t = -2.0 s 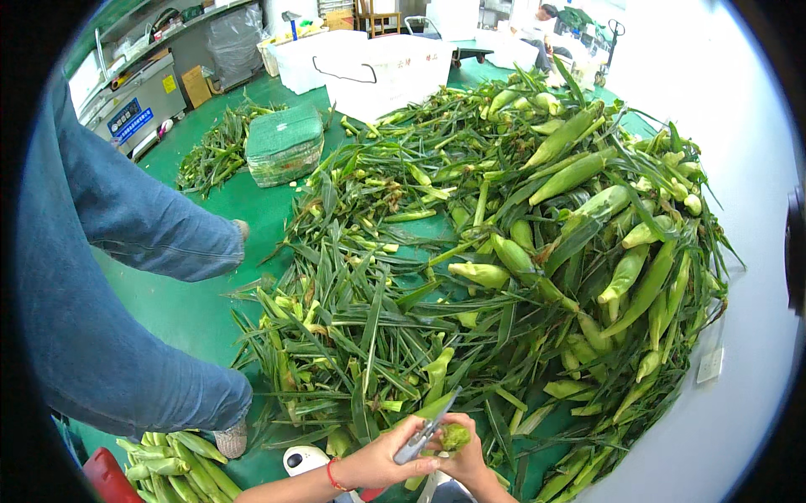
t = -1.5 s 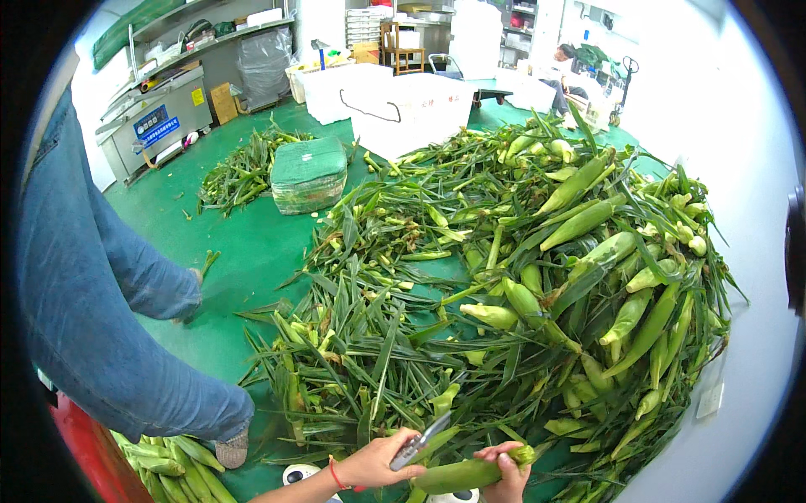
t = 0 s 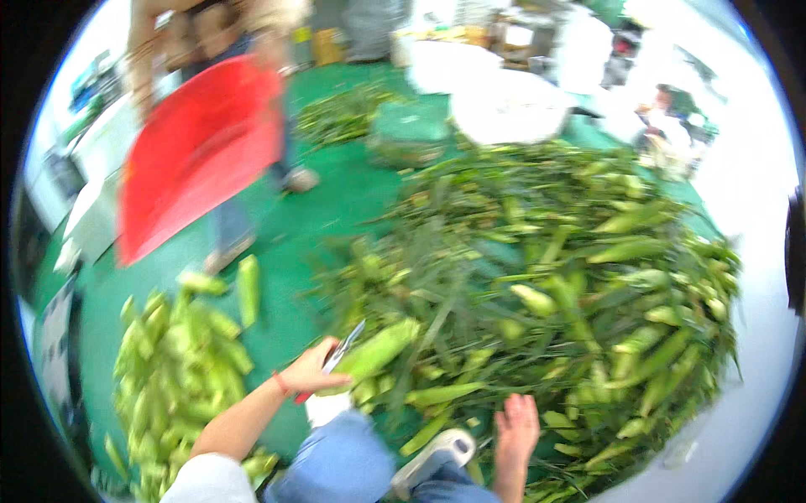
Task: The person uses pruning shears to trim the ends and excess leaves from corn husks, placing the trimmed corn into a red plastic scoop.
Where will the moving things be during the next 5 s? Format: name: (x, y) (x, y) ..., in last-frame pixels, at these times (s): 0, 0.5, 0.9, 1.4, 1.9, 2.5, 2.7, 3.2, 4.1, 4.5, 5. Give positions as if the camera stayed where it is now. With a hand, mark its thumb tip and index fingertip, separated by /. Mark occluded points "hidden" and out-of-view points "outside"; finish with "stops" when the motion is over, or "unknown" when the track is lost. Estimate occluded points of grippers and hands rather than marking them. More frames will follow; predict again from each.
pruning shears with red handles: (335, 357) (173, 440) (179, 416) hidden hidden (347, 370) (440, 380) (423, 424) (425, 415) hidden hidden
trimmed green corn cob: (374, 352) (178, 415) (181, 399) hidden hidden hidden hidden hidden hidden hidden hidden
green corn cob: hidden hidden hidden hidden (525, 483) (487, 488) (488, 459) (504, 416) (521, 455) (527, 447) (535, 446)
left hand: (351, 383)/(341, 353) (178, 430)/(171, 435) (199, 430)/(178, 426) (189, 418)/(168, 407) (209, 395)/(193, 375) (352, 382)/(356, 356) (431, 400)/(441, 373) (427, 440)/(433, 433) (423, 427)/(426, 442) (412, 446)/(396, 452) (402, 459)/(412, 445)
right hand: (523, 411)/(528, 399) (506, 436)/(503, 432) (487, 425)/(482, 425) (499, 451)/(494, 450) outside outside (499, 491)/(514, 476) (537, 431)/(556, 425) (542, 466)/(538, 457) (551, 462)/(541, 445) (552, 463)/(544, 448)

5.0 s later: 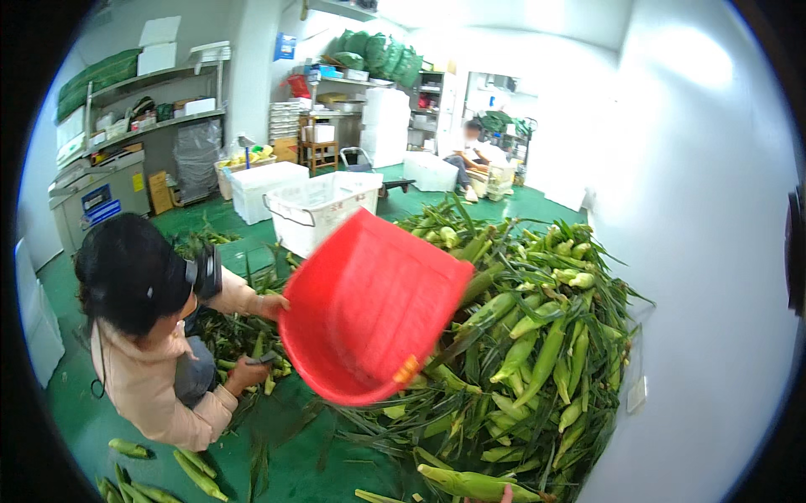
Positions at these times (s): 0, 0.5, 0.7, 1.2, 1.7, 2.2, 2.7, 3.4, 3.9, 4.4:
pruning shears with red handles: hidden hidden hidden hidden outside outside outside (385, 498) (351, 488) (354, 484)
green corn cob: (479, 485) (474, 484) (468, 484) (433, 470) (420, 410) (448, 482) (432, 487) (423, 472) (384, 469) (410, 475)
left hand: outside outside outside outside outside outside outside outside/(386, 488) outside/(358, 485) (365, 502)/(361, 479)
right hand: (506, 487)/(489, 482) (516, 489)/(504, 484) (497, 490)/(490, 485) (434, 473)/(451, 463) (413, 408)/(432, 399) (452, 484)/(472, 474) (434, 490)/(451, 477) (427, 474)/(431, 473) (422, 488)/(429, 480) (407, 486)/(414, 472)

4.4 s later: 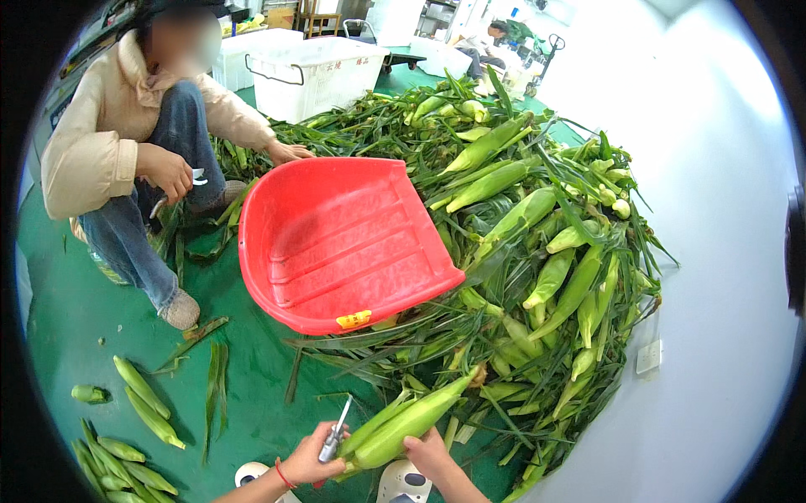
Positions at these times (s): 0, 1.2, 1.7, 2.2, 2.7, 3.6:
pruning shears with red handles: (334, 438) (332, 461) (371, 481) (367, 467) (358, 454) (331, 413)
green corn cob: (405, 425) (458, 410) (463, 414) (448, 419) (416, 440) (419, 452)
left hand: (348, 465)/(342, 430) (321, 447)/(346, 452) (372, 481)/(388, 467) (375, 467)/(380, 454) (364, 477)/(361, 428) (347, 431)/(341, 406)
right hand: (400, 439)/(407, 416) (471, 414)/(458, 402) (460, 419)/(468, 407) (434, 429)/(448, 408) (412, 459)/(420, 423) (440, 431)/(396, 454)

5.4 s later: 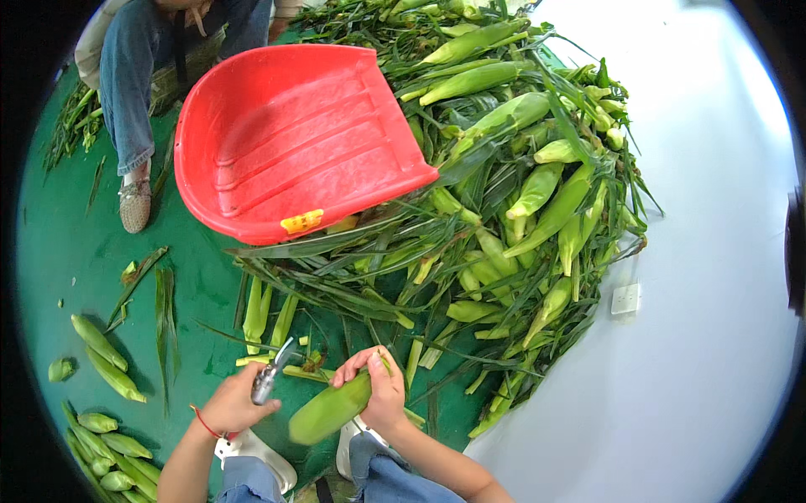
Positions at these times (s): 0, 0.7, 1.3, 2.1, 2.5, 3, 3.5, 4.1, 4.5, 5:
pruning shears with red handles: (268, 379) (173, 468) outside (310, 400) (286, 368) (270, 372) (285, 432) (309, 385) (281, 376) (277, 373)
green corn cob: (535, 191) (539, 194) (384, 347) (416, 352) (385, 347) (379, 362) (355, 380) (351, 336) (342, 344) (344, 373)
left hand: (281, 408)/(269, 379) outside/(155, 502) outside/(128, 499) (326, 409)/(330, 392) (308, 363)/(302, 346) (306, 392)/(281, 348) (300, 426)/(299, 404) (332, 412)/(311, 347) (290, 396)/(286, 348) (285, 389)/(282, 367)
right hand: (372, 358)/(357, 365) (547, 176)/(540, 189) (380, 360)/(386, 332) (396, 362)/(416, 335) (390, 352)/(384, 338) (415, 363)/(363, 342) (368, 364)/(332, 371) (354, 368)/(359, 337) (353, 392)/(368, 345) (365, 403)/(369, 359)

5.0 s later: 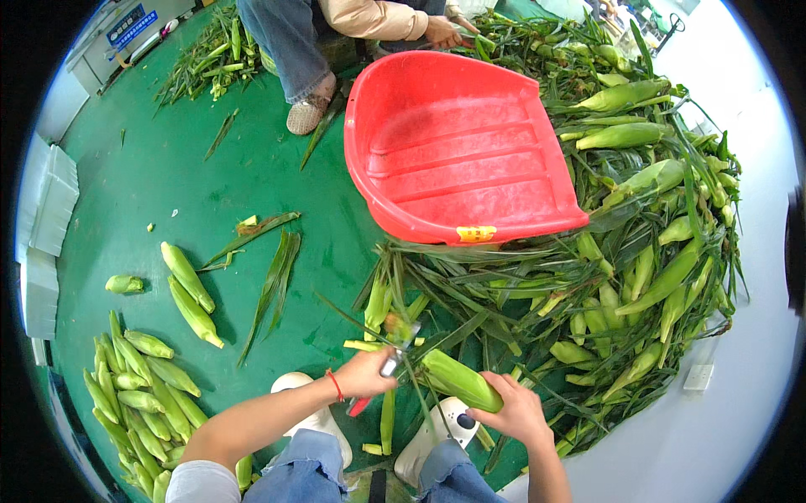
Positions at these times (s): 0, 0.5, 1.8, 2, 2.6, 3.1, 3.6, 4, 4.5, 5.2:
pruning shears with red handles: (389, 363) (397, 351) (404, 345) (400, 352) (341, 389) outside (254, 456) (192, 453) (201, 460) (359, 369)
green corn cob: hidden hidden hidden hidden hidden (238, 463) (233, 454) (177, 441) hidden hidden
green corn cob: (461, 381) (455, 385) (463, 359) (429, 388) (420, 379) (149, 465) (149, 458) (149, 458) hidden hidden
left hand: (392, 381)/(395, 359) (424, 367)/(419, 332) (426, 363)/(425, 323) (425, 376)/(424, 342) (353, 434)/(351, 383) (167, 494)/(164, 493) (264, 469)/(249, 454) (219, 469)/(196, 461) (172, 451)/(184, 445) (364, 390)/(377, 356)
right hand: (470, 414)/(487, 375) (461, 413)/(472, 377) (466, 365)/(474, 337) (403, 400)/(431, 359) (524, 348)/(537, 322) (495, 394)/(489, 378) (485, 389)/(481, 384) (489, 391)/(485, 384) (489, 400)/(482, 394) (552, 377)/(557, 370)

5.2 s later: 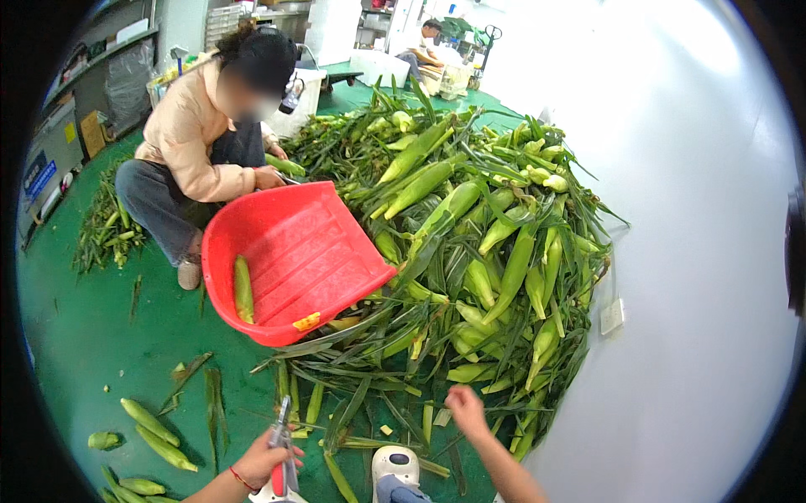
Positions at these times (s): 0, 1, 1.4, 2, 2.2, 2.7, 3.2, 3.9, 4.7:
pruning shears with red handles: (280, 443) (338, 460) (374, 403) (358, 466) (365, 460) (343, 462) (352, 429) (337, 452) (378, 436)
long green corn cob: hidden (461, 376) (434, 342) (444, 410) (435, 419) (427, 421) (422, 424) (430, 405) (431, 408)
left hand: (288, 455)/(290, 431) (346, 472)/(350, 445) (402, 431)/(387, 390) (370, 477)/(371, 451) (376, 467)/(378, 443) (355, 458)/(350, 450) (368, 439)/(357, 417) (353, 462)/(339, 442) (375, 457)/(377, 428)
right hand: (448, 398)/(452, 391) (468, 437)/(456, 443) (397, 464)/(388, 470) (445, 409)/(456, 402) (447, 415)/(446, 410) (445, 415)/(438, 412) (445, 411)/(427, 411) (450, 405)/(438, 395) (417, 422)/(428, 407)

